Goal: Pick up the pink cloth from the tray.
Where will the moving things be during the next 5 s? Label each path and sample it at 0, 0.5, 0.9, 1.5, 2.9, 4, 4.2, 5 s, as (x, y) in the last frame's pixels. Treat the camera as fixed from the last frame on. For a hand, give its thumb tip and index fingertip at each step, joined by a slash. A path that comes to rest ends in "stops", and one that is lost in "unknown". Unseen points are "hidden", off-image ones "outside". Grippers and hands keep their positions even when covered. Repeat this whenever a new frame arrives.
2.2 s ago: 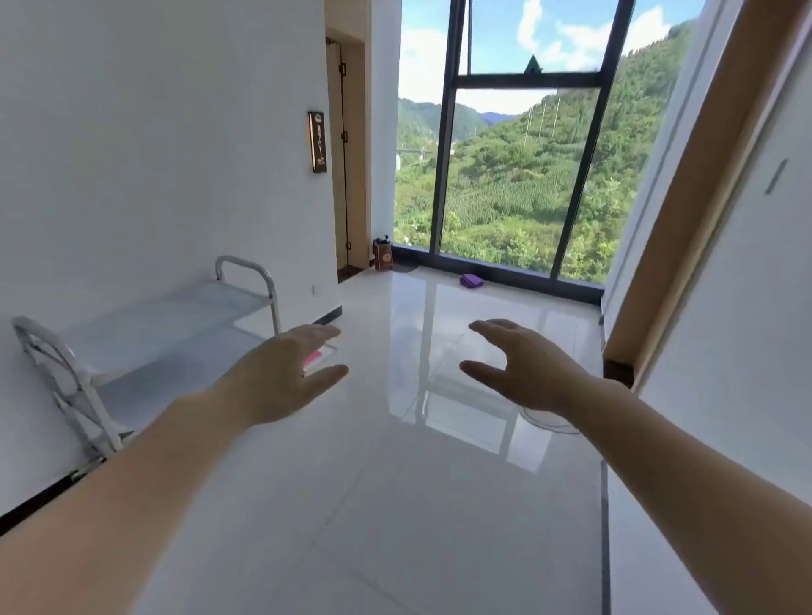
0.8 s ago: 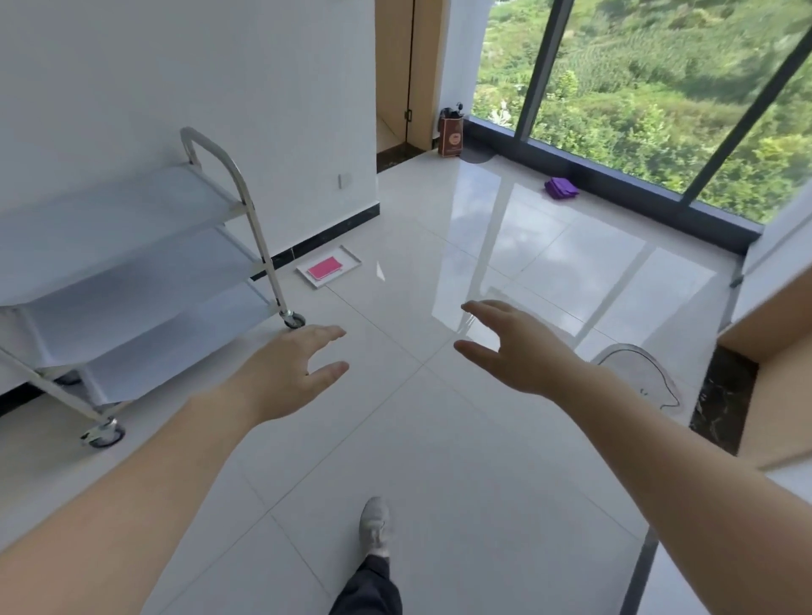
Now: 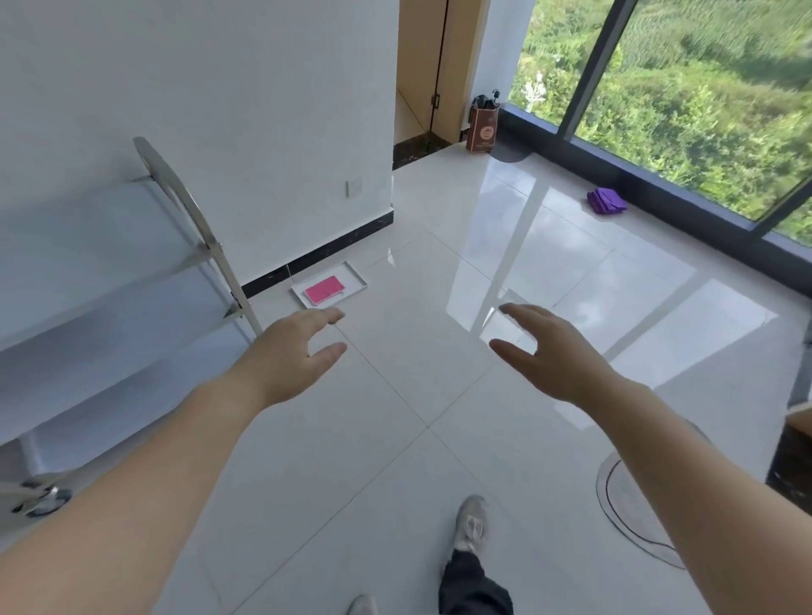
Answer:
pink cloth: (324, 289) (324, 289) (324, 289) (324, 289) (324, 289) (319, 281) (313, 258) (257, 52)
left hand: (342, 343)/(343, 310) (400, 242)/(393, 223) (373, 195)/(364, 182) (321, 137)/(315, 129) (299, 230)/(291, 227) (306, 283)/(301, 277) (300, 265)/(295, 259) (247, 79)/(249, 79)
right hand: (495, 341)/(501, 304) (483, 214)/(479, 196) (443, 166)/(436, 152) (376, 111)/(371, 102) (326, 216)/(320, 214) (331, 270)/(331, 275) (323, 254)/(321, 258) (264, 31)/(258, 36)

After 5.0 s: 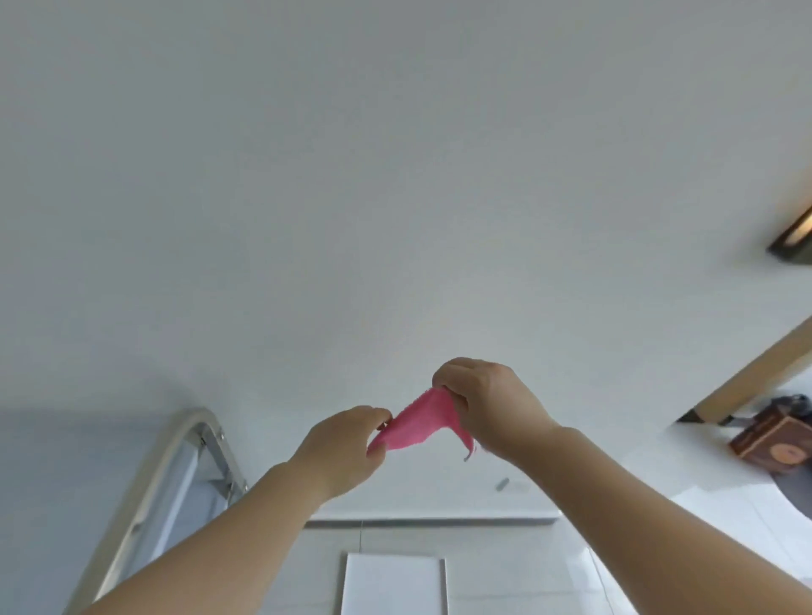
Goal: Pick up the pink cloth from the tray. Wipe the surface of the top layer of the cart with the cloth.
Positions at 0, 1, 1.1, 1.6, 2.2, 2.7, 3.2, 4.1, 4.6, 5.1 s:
pink cloth: (425, 418) outside outside outside outside outside outside (100, 503) (125, 467) outside
left hand: (384, 433)/(393, 425) outside unknown
right hand: (465, 393)/(445, 399) outside outside outside outside outside outside (104, 500)/(140, 464) (126, 464)/(154, 433) outside/(24, 548)

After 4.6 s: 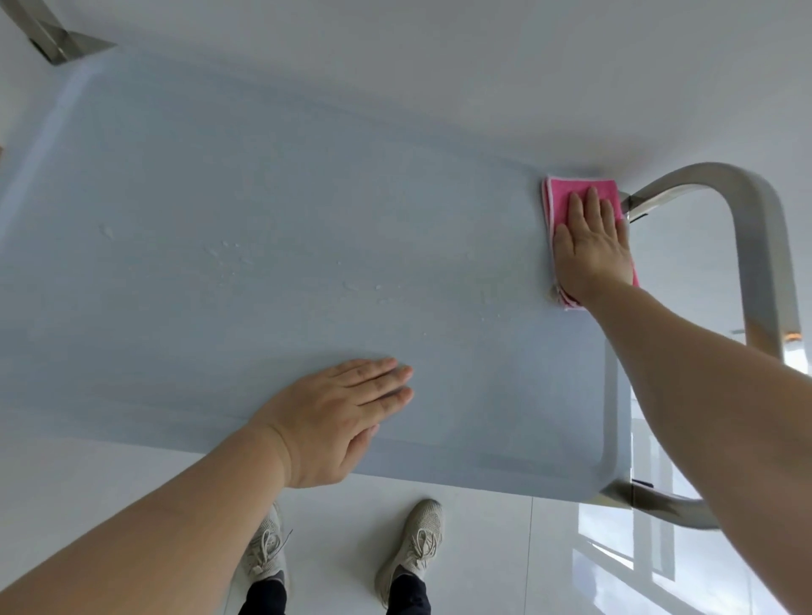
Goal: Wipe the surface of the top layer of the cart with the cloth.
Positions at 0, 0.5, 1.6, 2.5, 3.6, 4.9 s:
pink cloth: (587, 231) (523, 343) (515, 219) (431, 367) (380, 401) (366, 180)
left hand: (374, 418)/(403, 386) (375, 420)/(403, 389) (364, 412)/(387, 376) (356, 405)/(364, 382) (194, 376)/(223, 339) (191, 370)/(230, 338)
right hand: (563, 226)/(578, 193) (491, 343)/(504, 297) (487, 216)/(498, 177) (398, 376)/(410, 324) (344, 419)/(345, 360) (333, 180)/(342, 138)

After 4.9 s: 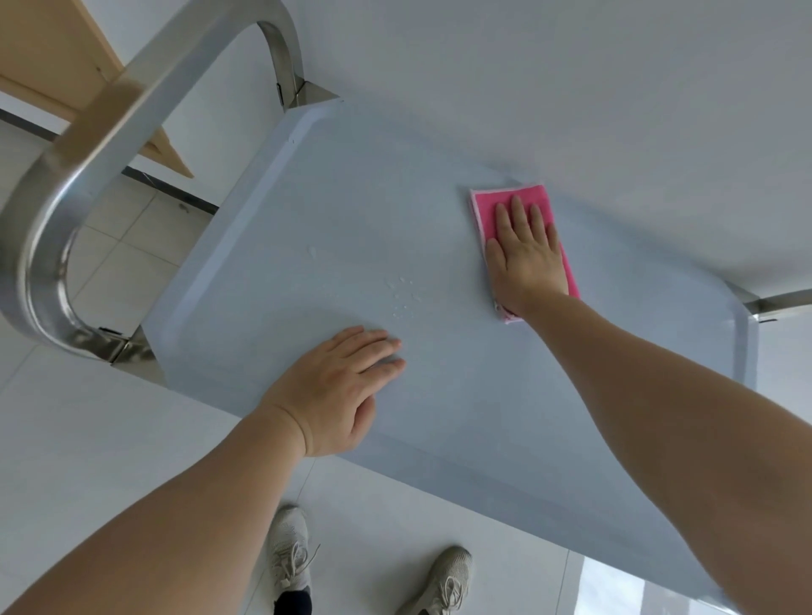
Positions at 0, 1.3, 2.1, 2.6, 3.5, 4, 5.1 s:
pink cloth: (520, 243) (433, 415) (445, 237) (428, 183) (318, 328) (368, 176) (275, 211)
left hand: (367, 391)/(390, 365) (242, 327)/(268, 309) (233, 323)/(265, 303) (213, 308)/(234, 282) (212, 305)/(234, 285) (205, 298)/(228, 276) (197, 345)/(214, 325)
right hand: (493, 238)/(504, 202) (393, 414)/(414, 361) (416, 236)/(425, 197) (398, 176)/(412, 141) (283, 335)/(285, 282) (334, 170)/(342, 130) (236, 224)/(225, 175)

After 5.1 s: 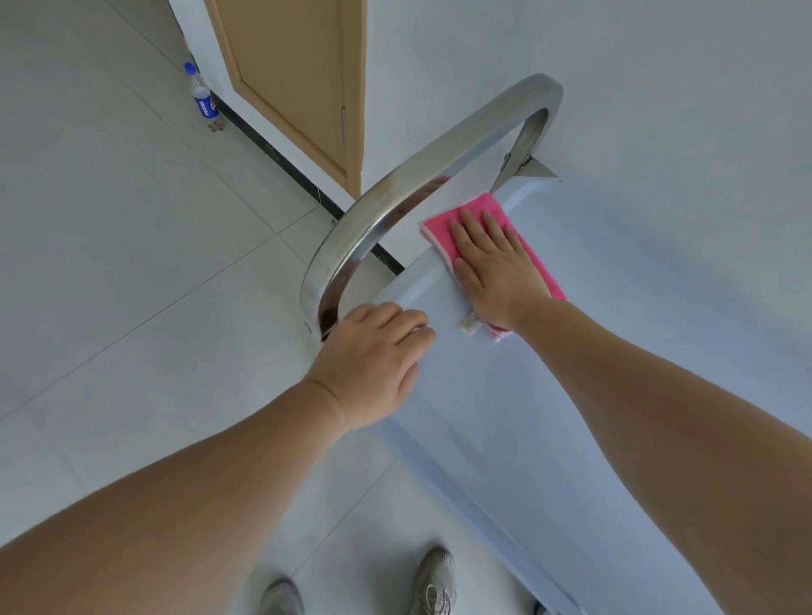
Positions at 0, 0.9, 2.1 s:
pink cloth: (488, 259) (402, 369) (332, 424)
left hand: (405, 355)/(417, 341) (260, 517)/(289, 500) (330, 451)/(310, 412)
right hand: (455, 260)/(456, 217) (350, 376)/(355, 318) (355, 421)/(327, 397)

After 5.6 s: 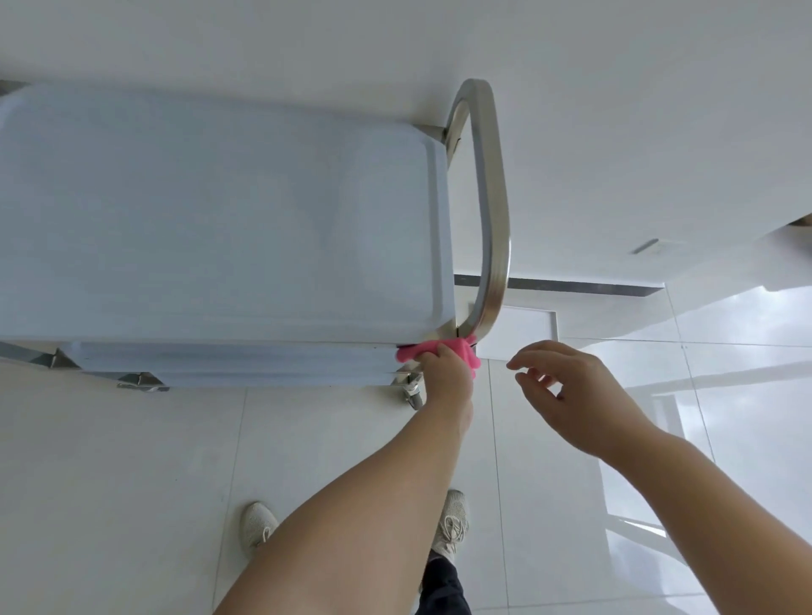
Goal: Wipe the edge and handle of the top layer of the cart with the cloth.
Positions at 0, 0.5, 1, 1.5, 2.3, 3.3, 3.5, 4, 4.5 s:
pink cloth: (441, 351) (440, 393) (461, 407) (496, 295) (479, 253) (459, 113) (459, 108) (455, 109) (263, 80)
left hand: (436, 348)/(439, 340) (433, 351)/(468, 389) (392, 390)/(406, 388) (446, 265)/(458, 267) (289, 289)/(323, 273) (336, 142)/(361, 133) (316, 145)/(340, 136) (276, 123)/(304, 111) (71, 99)/(104, 67)
right hand: (523, 378)/(508, 373) (450, 428)/(452, 403) (532, 397)/(503, 396) (558, 275)/(545, 256) (486, 254)/(504, 247) (452, 107)/(455, 103) (444, 107)/(446, 102) (456, 131)/(459, 113) (255, 51)/(252, 59)

